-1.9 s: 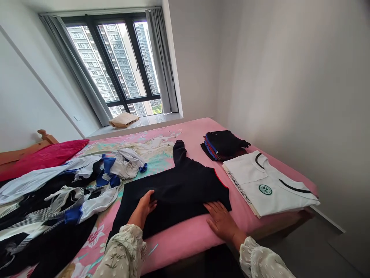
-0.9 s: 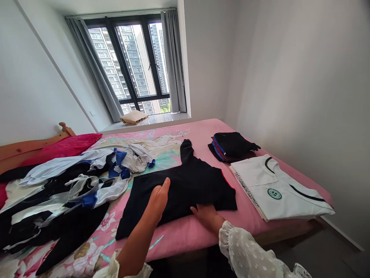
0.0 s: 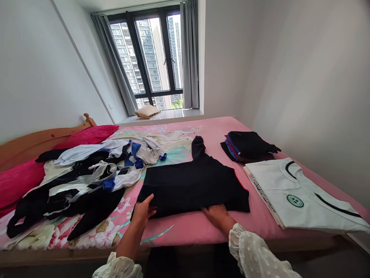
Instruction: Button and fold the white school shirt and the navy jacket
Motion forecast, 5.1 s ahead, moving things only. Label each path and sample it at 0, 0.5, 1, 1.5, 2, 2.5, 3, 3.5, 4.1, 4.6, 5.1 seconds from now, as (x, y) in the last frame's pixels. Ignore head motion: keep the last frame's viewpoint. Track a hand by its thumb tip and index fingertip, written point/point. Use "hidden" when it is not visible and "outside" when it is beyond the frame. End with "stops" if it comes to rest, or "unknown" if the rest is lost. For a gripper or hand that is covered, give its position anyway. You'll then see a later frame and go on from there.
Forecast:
navy jacket with red trim: (194, 186) (190, 186) (191, 186) (191, 186) (189, 185) (187, 183) (186, 184) (185, 184) (188, 185) (193, 201) (190, 201)
left hand: (155, 197)/(152, 198) (151, 205)/(143, 203) (154, 200)/(149, 198) (152, 203)/(150, 202) (156, 202)/(159, 197) (170, 201)/(165, 191) (170, 201)/(166, 191) (163, 212)/(170, 197) (147, 213)/(161, 199) (131, 238)/(148, 217) (159, 223)/(161, 210)
right hand: (203, 207)/(201, 202) (204, 209)/(200, 205) (205, 205)/(204, 201) (214, 205)/(215, 200) (214, 204)/(214, 201) (193, 194)/(195, 183) (218, 198)/(217, 186) (250, 217)/(236, 200) (240, 204)/(225, 194) (242, 230)/(227, 213) (207, 219)/(204, 205)

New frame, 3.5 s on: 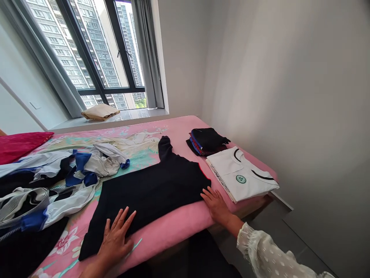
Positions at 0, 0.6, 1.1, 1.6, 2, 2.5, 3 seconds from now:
navy jacket with red trim: (151, 192) (155, 192) (161, 207) (159, 208) (155, 202) (153, 196) (154, 203)
left hand: (126, 233)/(134, 212) (103, 243)/(123, 217) outside/(105, 247) (121, 249)/(124, 231) (153, 197)/(155, 185) (117, 191)/(116, 185) unknown
right hand: (213, 206)/(201, 194) (205, 196)/(192, 191) (208, 220)/(195, 209) (177, 222)/(173, 208) (166, 184)/(164, 177) (169, 164)/(171, 165) (166, 148)/(168, 147)

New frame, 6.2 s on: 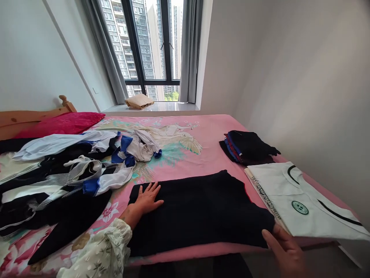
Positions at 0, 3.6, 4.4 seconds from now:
right hand: (260, 232)/(262, 228) (216, 187)/(215, 187) (187, 196)/(184, 186)

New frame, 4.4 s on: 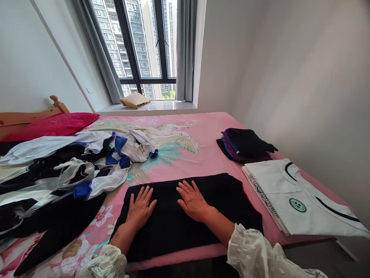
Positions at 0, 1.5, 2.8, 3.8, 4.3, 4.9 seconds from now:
navy jacket with red trim: (191, 216) (184, 227) (183, 223) (177, 218) (182, 217) (194, 218)
left hand: (153, 200)/(153, 189) (135, 220)/(134, 217) unknown
right hand: (183, 197)/(180, 187) (162, 232)/(157, 219) (154, 203)/(150, 194) (149, 198)/(146, 192) (158, 192)/(152, 186) (173, 186)/(169, 184)

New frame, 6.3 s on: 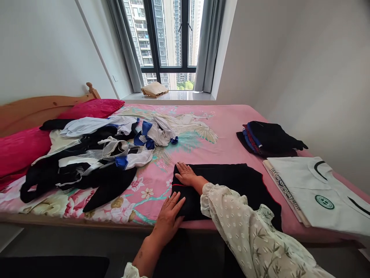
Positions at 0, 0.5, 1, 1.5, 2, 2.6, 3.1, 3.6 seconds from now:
navy jacket with red trim: (228, 189) (228, 189) (228, 189) (227, 190) (224, 190) stops
left hand: (178, 215)/(185, 197) (191, 216)/(193, 200) (168, 197)/(170, 187) (173, 192)/(175, 181) (182, 190)/(183, 181) (185, 182)/(185, 172) (193, 194)/(192, 181) (179, 195)/(178, 183)
right hand: (175, 174)/(176, 164) (171, 173)/(175, 163) (178, 178)/(183, 167) (181, 175)/(184, 167) (194, 174)/(197, 167) (190, 174)/(192, 172) (177, 172)/(176, 164) (182, 163)/(182, 158)

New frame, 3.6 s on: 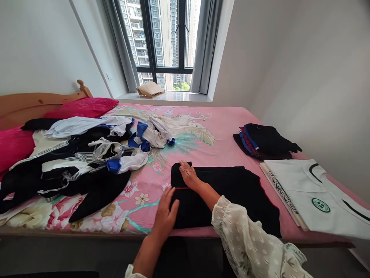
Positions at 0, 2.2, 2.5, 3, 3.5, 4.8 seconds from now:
navy jacket with red trim: (224, 195) (255, 191) (260, 191) (258, 187) (251, 190) (251, 190)
left hand: (177, 202)/(176, 189) (260, 184)/(256, 172) (264, 189)/(259, 173) (268, 213)/(273, 201) (265, 183)/(270, 176) (235, 178)/(230, 167)
right hand: (180, 168)/(180, 162) (259, 200)/(257, 201) (309, 223)/(276, 216) (268, 211)/(265, 214) (296, 205)/(284, 196) (261, 211)/(263, 198)

